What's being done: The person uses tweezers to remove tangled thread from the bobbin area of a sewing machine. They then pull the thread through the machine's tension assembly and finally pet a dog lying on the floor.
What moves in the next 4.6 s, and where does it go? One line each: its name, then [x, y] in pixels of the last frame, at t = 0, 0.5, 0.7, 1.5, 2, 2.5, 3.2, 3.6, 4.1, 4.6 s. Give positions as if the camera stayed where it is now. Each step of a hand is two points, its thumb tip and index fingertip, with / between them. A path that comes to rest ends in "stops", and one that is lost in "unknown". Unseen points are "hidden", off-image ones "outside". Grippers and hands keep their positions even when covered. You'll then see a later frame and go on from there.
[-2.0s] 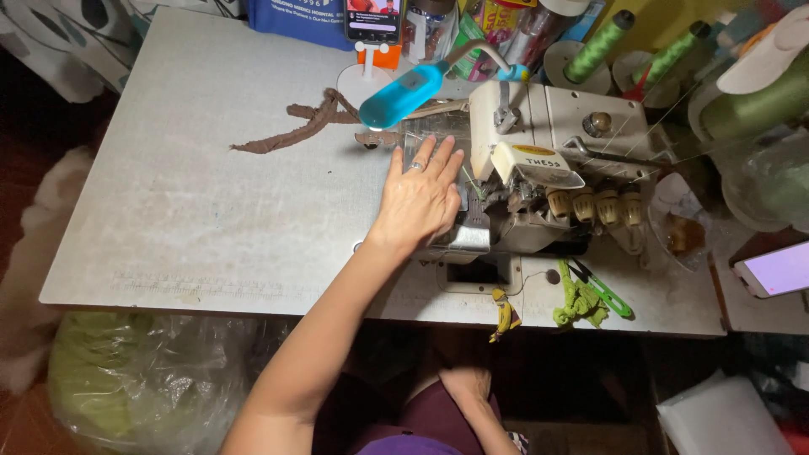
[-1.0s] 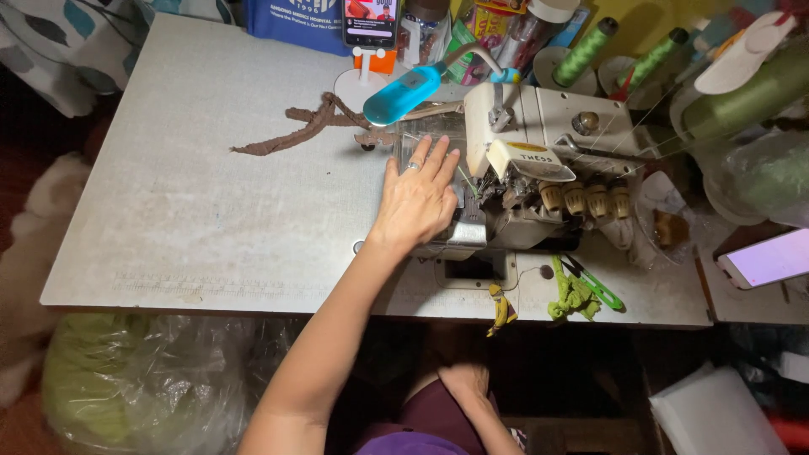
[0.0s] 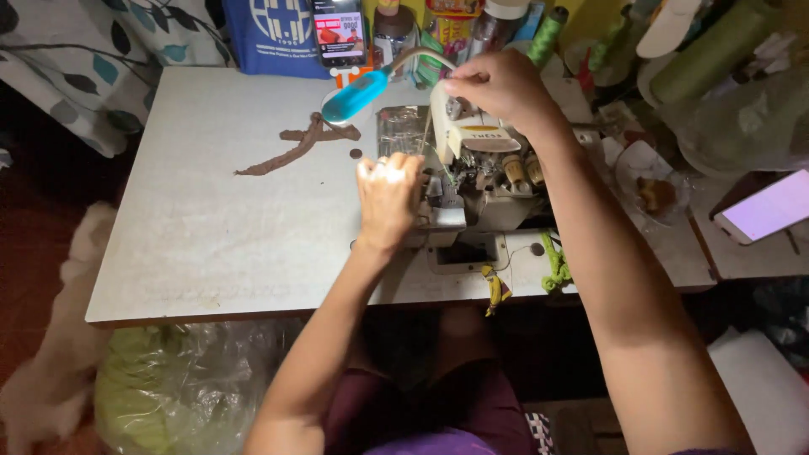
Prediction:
blue gooseneck LED lamp: [355, 96] [350, 95] [348, 97] [353, 102] [354, 101] [357, 100] [365, 95] [369, 93] [367, 92] [385, 78]
left hand: [409, 174]/[418, 162] [439, 182]/[430, 169] [445, 182]/[430, 179] [446, 179]/[431, 160] [446, 179]/[422, 155] [442, 176]/[422, 167] [452, 190]/[434, 186] [454, 190]/[434, 180] [452, 187]/[431, 171] [450, 180]/[441, 173]
right hand: [445, 85]/[458, 103] [434, 73]/[460, 93] [440, 73]/[462, 95] [448, 72]/[479, 86] [448, 73]/[477, 84] [446, 71]/[472, 83] [447, 71]/[473, 80] [452, 71]/[479, 82] [453, 69]/[476, 80] [462, 71]/[497, 74]

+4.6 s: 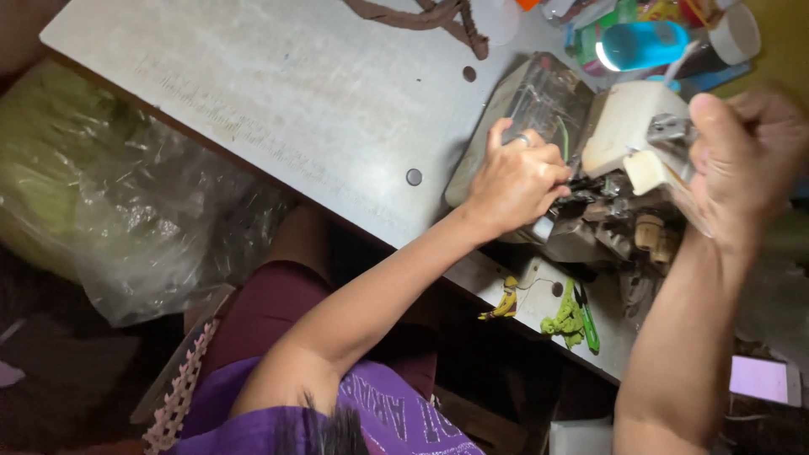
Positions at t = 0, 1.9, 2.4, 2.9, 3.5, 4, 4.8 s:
blue gooseneck LED lamp: [642, 45] hidden [603, 28] stops
clear plastic bag: [158, 227] [158, 227] [158, 227] [158, 227] [158, 227] [158, 227] [162, 201]
left hand: [569, 194]/[566, 180] [552, 153]/[535, 162] [582, 163]/[551, 179] [583, 168]/[549, 181] [263, 32]/[267, 53] [241, 191]/[214, 139] [121, 232]/[137, 226]

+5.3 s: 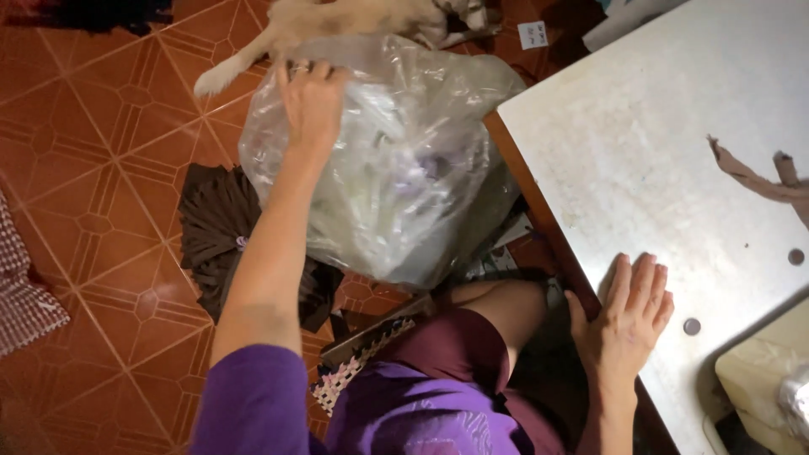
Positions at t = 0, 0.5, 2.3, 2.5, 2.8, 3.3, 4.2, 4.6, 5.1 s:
clear plastic bag: [373, 158] [408, 163] stops
left hand: [332, 88]/[343, 79] [326, 204]/[306, 184] unknown
right hand: [569, 293]/[626, 259] [572, 299]/[631, 262] outside outside outside outside [689, 429]/[695, 438] [620, 354]/[618, 360] [627, 358]/[623, 378]

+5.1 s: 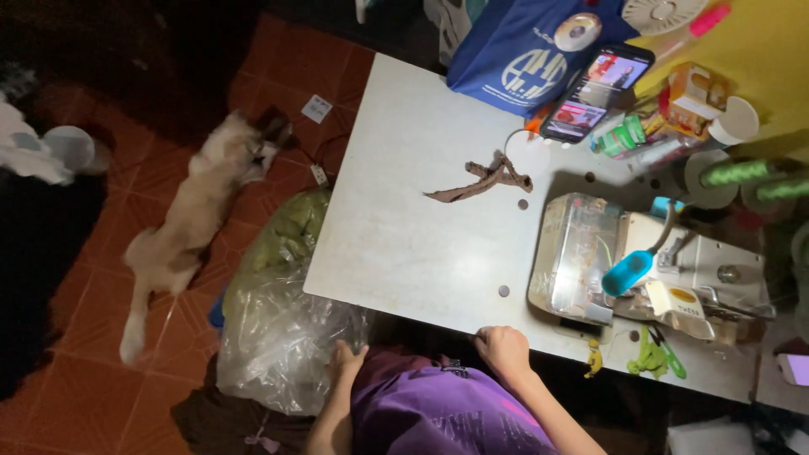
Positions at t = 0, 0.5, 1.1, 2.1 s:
clear plastic bag: [288, 341] [304, 355] [292, 370] [115, 437]
left hand: [367, 344]/[343, 342] [274, 386]/[280, 384] [233, 311]/[236, 327] outside/[149, 434]
right hand: [475, 337]/[483, 349] [475, 345]/[482, 349] [440, 377]/[441, 360] [145, 431]/[157, 410]

